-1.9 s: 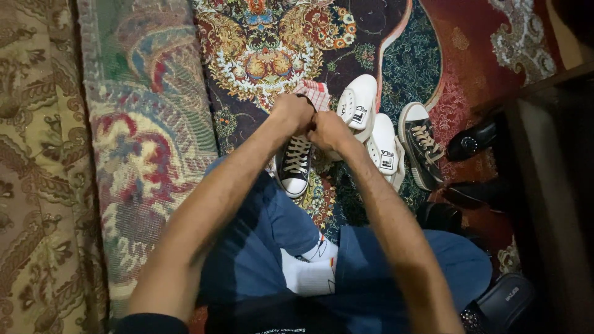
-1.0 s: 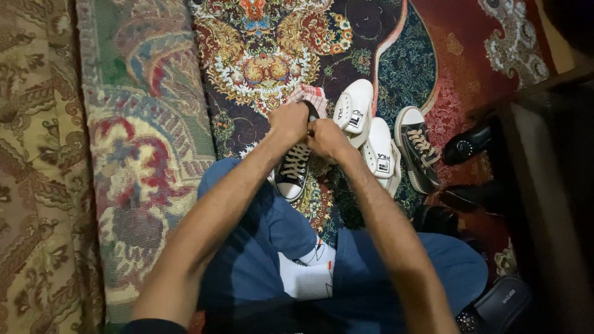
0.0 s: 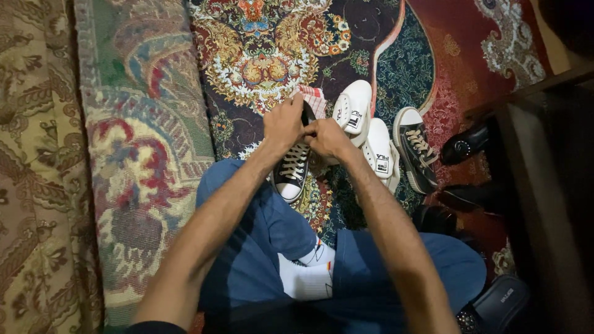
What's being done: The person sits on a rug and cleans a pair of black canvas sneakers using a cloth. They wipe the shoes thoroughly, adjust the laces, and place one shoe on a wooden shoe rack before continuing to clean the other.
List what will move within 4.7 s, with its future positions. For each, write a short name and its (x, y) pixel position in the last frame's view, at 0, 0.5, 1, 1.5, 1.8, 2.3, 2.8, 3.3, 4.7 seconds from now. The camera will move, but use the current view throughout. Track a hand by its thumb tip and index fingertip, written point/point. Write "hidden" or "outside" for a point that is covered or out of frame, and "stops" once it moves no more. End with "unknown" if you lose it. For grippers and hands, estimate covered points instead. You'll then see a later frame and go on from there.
black canvas sneaker with white laces: (295, 156) (295, 153) (292, 152) (290, 150) (285, 146) (281, 139) (282, 133) (278, 139) (270, 129)
pink and white checked cloth: (313, 98) (313, 98) (313, 98) (313, 98) (313, 98) (313, 98) (294, 65) (285, 110) (308, 128)
left hand: (310, 126)/(298, 108) (295, 138)/(302, 125) (292, 142)/(289, 135) (294, 141)/(288, 130) (287, 138)/(280, 132) (282, 123)/(279, 115) (286, 125)/(275, 113) (277, 125)/(272, 121) (256, 108)/(248, 106)
right hand: (304, 141)/(299, 137) (304, 141)/(298, 138) (298, 138)/(294, 133) (300, 129)/(294, 129) (315, 106)/(311, 96) (291, 99)/(280, 86) (298, 73)/(303, 62) (288, 130)/(278, 110) (305, 143)/(300, 135)

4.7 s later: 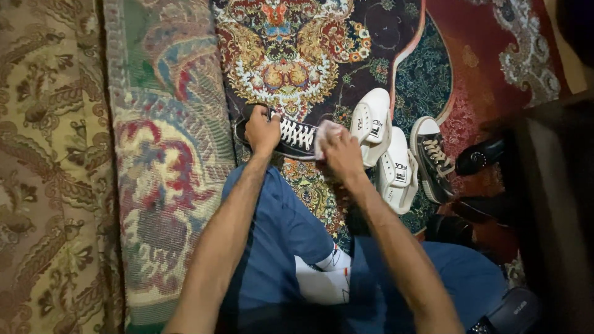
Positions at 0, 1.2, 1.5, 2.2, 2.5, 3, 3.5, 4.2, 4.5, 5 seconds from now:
black canvas sneaker with white laces: (291, 136) (316, 118) (315, 116) (303, 106) (297, 102) (298, 97) (294, 99) stops
pink and white checked cloth: (329, 136) (323, 154) (317, 148) (337, 106) (315, 105) (320, 87) (314, 83) (304, 104) (295, 140) (310, 129)
left hand: (277, 115)/(269, 113) (313, 126)/(305, 124) (302, 132)/(300, 127) (286, 111)/(290, 98) (283, 104)/(283, 92) (290, 104)/(289, 92) (276, 103)/(274, 93) (273, 104)/(273, 94) stops
right hand: (325, 151)/(319, 143) (319, 147)/(326, 131) (315, 140)/(331, 136) (337, 116)/(335, 99) (311, 120)/(305, 102) (315, 98)/(311, 82) (320, 92)/(312, 80) (306, 122)/(294, 102) (297, 149)/(288, 145) (306, 138)/(299, 134)

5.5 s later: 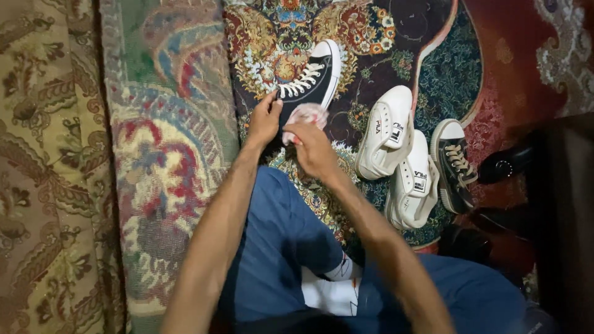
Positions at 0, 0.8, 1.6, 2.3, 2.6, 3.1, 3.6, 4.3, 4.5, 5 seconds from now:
black canvas sneaker with white laces: (307, 92) (309, 94) (304, 92) (312, 98) (320, 98) (327, 98) (323, 95) (326, 100) (320, 108) (314, 106)
pink and white checked cloth: (304, 122) (330, 90) (307, 128) (334, 149) (347, 141) (363, 143) (359, 136) (362, 146) (349, 152) (338, 144)
left hand: (280, 100)/(279, 90) (295, 105)/(291, 96) (282, 106)/(279, 101) (300, 120)/(286, 118) (308, 147)/(307, 127) (335, 120)/(331, 118) (311, 110)/(309, 104) (327, 116)/(326, 117) (325, 126)/(318, 129) (312, 116)/(293, 113)
right hand: (297, 139)/(284, 130) (322, 107)/(316, 92) (310, 143)/(294, 135) (327, 145)/(323, 134) (355, 132)/(361, 127) (365, 150)/(372, 125) (352, 158)/(351, 136) (354, 163)/(356, 143) (343, 157)/(344, 137) (328, 136)/(331, 131)

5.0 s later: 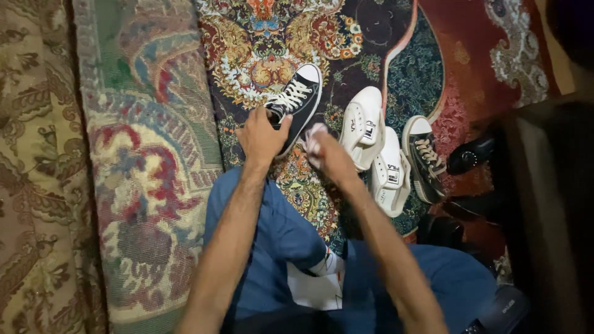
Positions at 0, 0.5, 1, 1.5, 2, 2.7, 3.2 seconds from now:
black canvas sneaker with white laces: (291, 109) (287, 104) (292, 103) (290, 101) (292, 107) (292, 115) (291, 125)
pink and white checked cloth: (316, 144) (316, 101) (329, 91) (317, 88) (290, 68) (323, 85) (311, 89)
left hand: (289, 118)/(270, 116) (284, 115)/(271, 112) (286, 119)/(272, 107) (283, 118)/(276, 117) (285, 116)/(272, 97) (289, 146)/(290, 124) (290, 152)/(289, 144)
right hand: (305, 137)/(308, 132) (314, 119)/(309, 98) (329, 99)/(323, 91) (305, 102)/(303, 87) (297, 87)/(287, 59) (331, 92)/(316, 88) (309, 98)/(296, 98)

